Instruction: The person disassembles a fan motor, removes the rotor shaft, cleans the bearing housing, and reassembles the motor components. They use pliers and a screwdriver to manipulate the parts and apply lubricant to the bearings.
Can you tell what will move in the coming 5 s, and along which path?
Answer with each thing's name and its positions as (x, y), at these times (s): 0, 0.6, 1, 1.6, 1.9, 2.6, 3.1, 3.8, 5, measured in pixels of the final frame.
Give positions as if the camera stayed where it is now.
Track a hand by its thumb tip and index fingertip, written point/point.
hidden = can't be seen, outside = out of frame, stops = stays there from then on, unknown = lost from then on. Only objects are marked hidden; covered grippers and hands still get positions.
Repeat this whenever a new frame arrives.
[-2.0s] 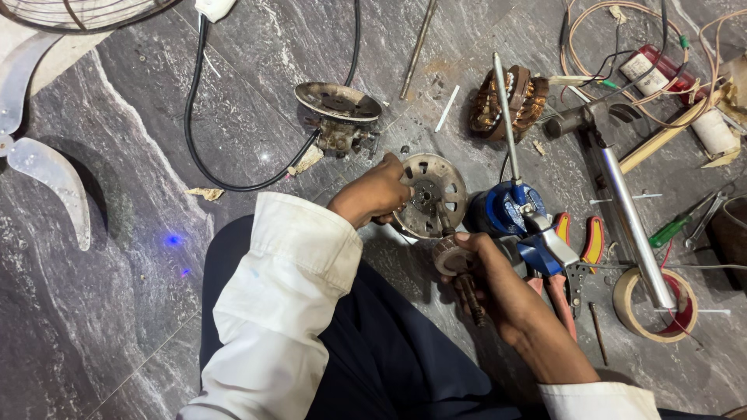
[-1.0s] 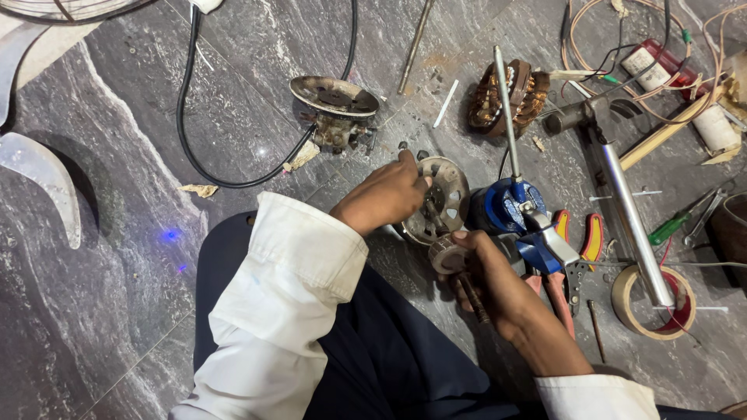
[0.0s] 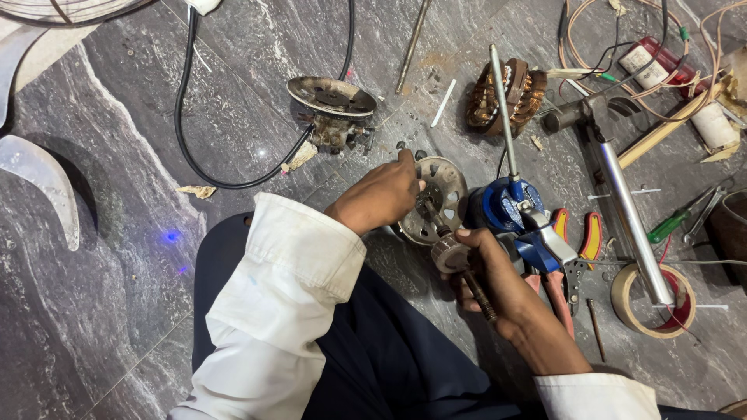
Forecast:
perforated metal motor end cover: (430, 199) (429, 205) (427, 203) (426, 203) (427, 203) (426, 202) (425, 204) (456, 183) (469, 191)
motor rotor with shaft: (452, 253) (451, 256) (452, 252) (449, 254) (455, 246) (451, 250) (449, 234) (451, 232) (489, 235)
left hand: (421, 186)/(403, 170) (426, 187)/(406, 169) (422, 188)/(404, 175) (420, 186)/(402, 173) (420, 186)/(401, 173) (417, 184)/(401, 171) (411, 182)/(403, 172) (447, 171)/(441, 156) (433, 211)/(492, 123)
right hand: (465, 233)/(447, 263) (463, 235)/(444, 264) (465, 233)/(446, 267) (459, 235)/(446, 263) (469, 226)/(453, 260) (463, 227)/(449, 264) (464, 207)/(452, 257) (459, 217)/(444, 232) (454, 248)/(475, 199)

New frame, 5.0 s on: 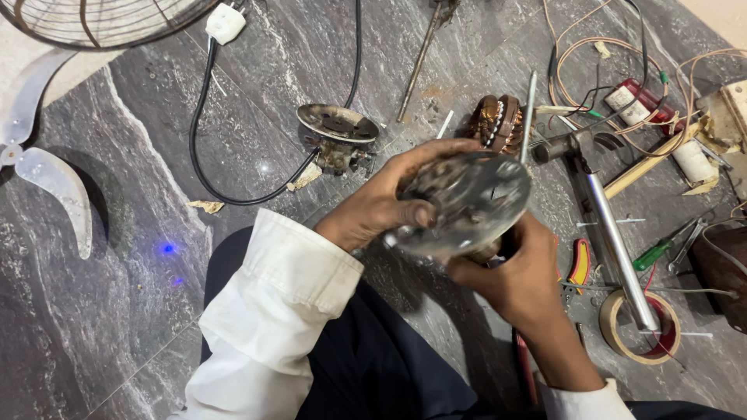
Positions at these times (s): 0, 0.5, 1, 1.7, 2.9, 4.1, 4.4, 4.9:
perforated metal motor end cover: (460, 205) (494, 219) (473, 181) (466, 186) (472, 198) (464, 188) stops
motor rotor with shaft: (481, 250) (491, 261) (496, 209) (484, 205) (488, 211) (486, 201) stops
left hand: (426, 221)/(482, 146) (427, 262)/(507, 180) (431, 180)/(482, 185) (422, 165)/(479, 167) (424, 171)/(491, 172) (426, 165)/(487, 162) (426, 163)/(485, 159) (425, 164)/(482, 157)
right hand: (448, 261)/(468, 215) (537, 233)/(468, 240) (582, 183)/(473, 212) (457, 243)/(512, 171) (478, 248)/(509, 172) (577, 239)/(584, 234) (577, 239)/(585, 234) (576, 231)/(582, 219)

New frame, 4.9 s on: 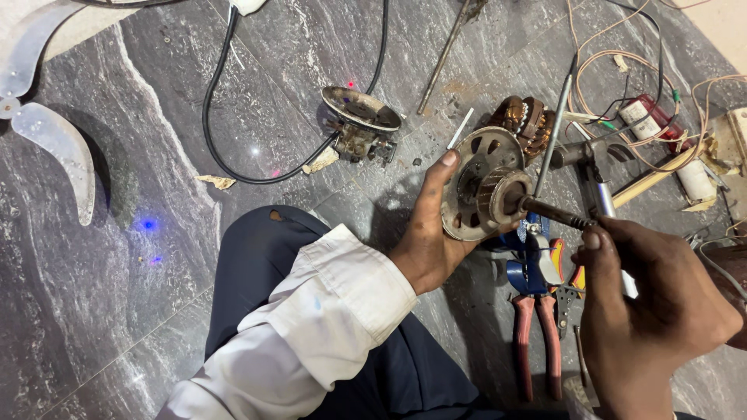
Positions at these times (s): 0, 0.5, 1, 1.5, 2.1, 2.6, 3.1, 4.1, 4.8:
perforated metal motor end cover: (481, 184) (497, 201) (494, 203) (496, 207) (488, 189) (490, 176) (498, 181) (509, 178) (372, 77)
motor rotor with shaft: (505, 196) (514, 212) (505, 206) (515, 210) (508, 204) (514, 197) (514, 209) (522, 214) (404, 82)
left hand: (447, 157)/(501, 155) (449, 160)/(515, 174) (440, 161)/(514, 172) (449, 167)/(519, 186) (450, 157)/(511, 166) (461, 147)/(512, 151) (478, 185)/(490, 170) (502, 181)/(471, 162) (319, 88)/(363, 47)
right hand: (598, 237)/(606, 226) (486, 244)/(592, 155) (474, 263)/(593, 178) (473, 239)/(553, 167) (506, 232)/(536, 181) (528, 255)/(586, 169) (507, 244)/(571, 187) (563, 239)/(573, 208) (515, 226)/(489, 220)

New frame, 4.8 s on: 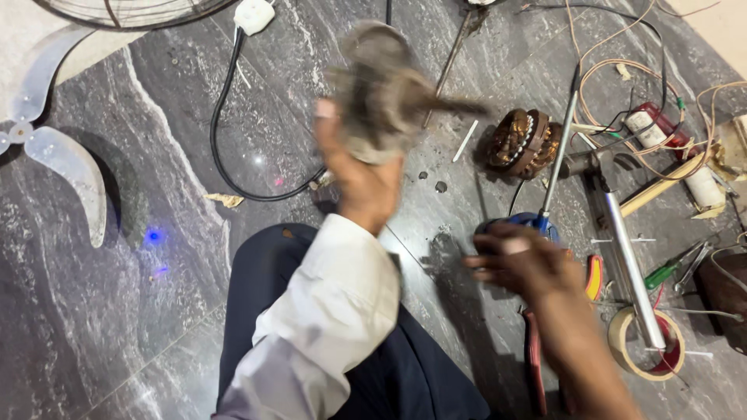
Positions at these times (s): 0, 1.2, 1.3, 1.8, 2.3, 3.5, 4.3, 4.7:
perforated metal motor end cover: (369, 96) (323, 70) (330, 71) (345, 71) (375, 84) (477, 141) (468, 136) (462, 147)
motor rotor with shaft: (400, 99) (358, 81) (361, 80) (376, 78) (404, 96) (512, 169) (494, 169) (485, 166)
motor end cover with gearbox: hidden (462, 257) (464, 242) (435, 252) (500, 250) (623, 231) (560, 210) (540, 204)
left hand: (318, 109)/(359, 68) (278, 86)/(320, 49) (285, 86)/(317, 53) (297, 81)/(335, 49) (336, 91)/(377, 60) (465, 187)/(476, 112) (454, 157)/(467, 135) (413, 133)/(462, 117)
right hand: (515, 236)/(491, 230) (482, 293)/(484, 266) (485, 291)/(483, 261) (422, 274)/(465, 217) (484, 264)/(509, 221) (646, 265)/(667, 221) (537, 283)/(625, 183) (555, 266)/(577, 205)

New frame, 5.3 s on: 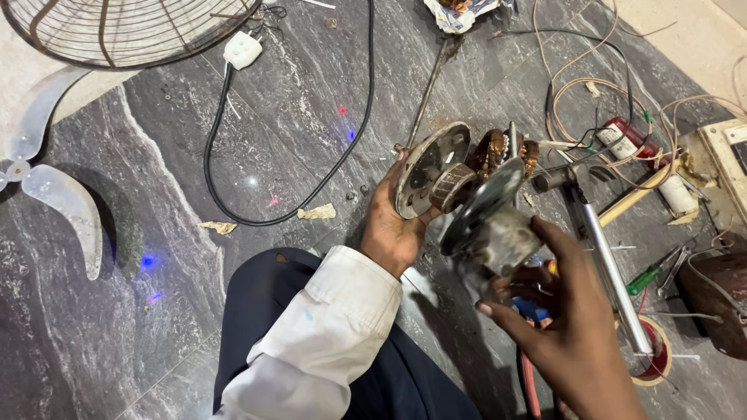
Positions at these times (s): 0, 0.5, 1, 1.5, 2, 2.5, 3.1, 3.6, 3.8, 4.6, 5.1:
perforated metal motor end cover: (432, 170) (448, 183) (444, 184) (433, 183) (439, 186) (440, 185) (438, 186) (441, 186) (456, 200) (479, 191) (480, 188)
motor rotor with shaft: (454, 188) (467, 203) (462, 203) (450, 200) (458, 205) (460, 205) (457, 207) (457, 208) (465, 226) (487, 224) (497, 217)
motor end cover with gearbox: (494, 223) (505, 236) (494, 231) (480, 231) (487, 234) (488, 234) (485, 236) (478, 241) (486, 260) (508, 264) (522, 257)
left hand: (399, 164)/(417, 155) (414, 167)/(436, 162) (410, 167)/(433, 163) (403, 170)/(429, 170) (409, 174)/(429, 172) (408, 165)/(433, 159) (407, 166)/(433, 160) (409, 166)/(433, 163) (423, 166)/(459, 172) (482, 226)/(474, 175) (481, 217)/(466, 180)
right hand: (490, 305)/(535, 228) (519, 263)/(562, 217) (490, 300)/(502, 245) (510, 290)/(562, 235) (526, 282)/(543, 262) (507, 281)/(544, 236) (501, 279)/(519, 230) (519, 256)/(494, 278) (466, 294)/(475, 277) (505, 302)/(497, 275) (501, 296)/(554, 256)

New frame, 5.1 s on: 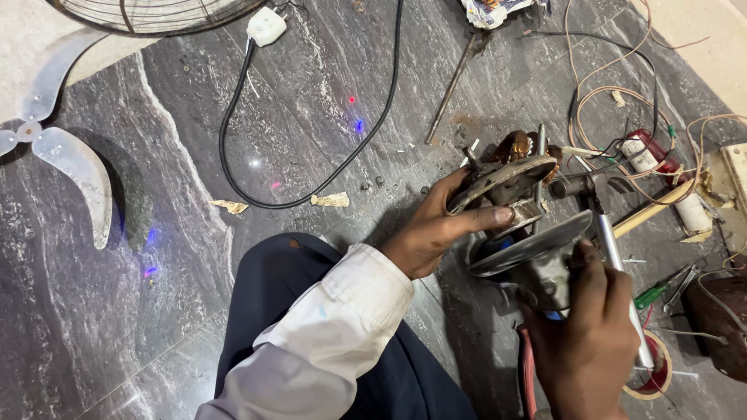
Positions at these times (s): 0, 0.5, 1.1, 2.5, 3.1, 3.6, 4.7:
perforated metal motor end cover: (500, 184) (492, 182) (481, 176) (490, 174) (467, 164) (441, 155) (506, 190)
motor rotor with shaft: (515, 216) (505, 215) (497, 207) (512, 204) (490, 192) (464, 174) (521, 221)
motor end cover with gearbox: (538, 259) (523, 257) (526, 242) (557, 248) (530, 223) (500, 204) (541, 257)
left hand: (501, 215)/(484, 175) (489, 211)/(488, 175) (488, 208)/(485, 159) (508, 204)/(487, 145) (478, 190)/(476, 159) (452, 157)/(460, 153) (517, 220)/(505, 171)
right hand: (514, 297)/(571, 260) (505, 299)/(549, 261) (513, 293)/(570, 251) (588, 280)/(548, 277) (516, 279)/(564, 234) (635, 261)/(602, 334) (529, 281)/(551, 245)

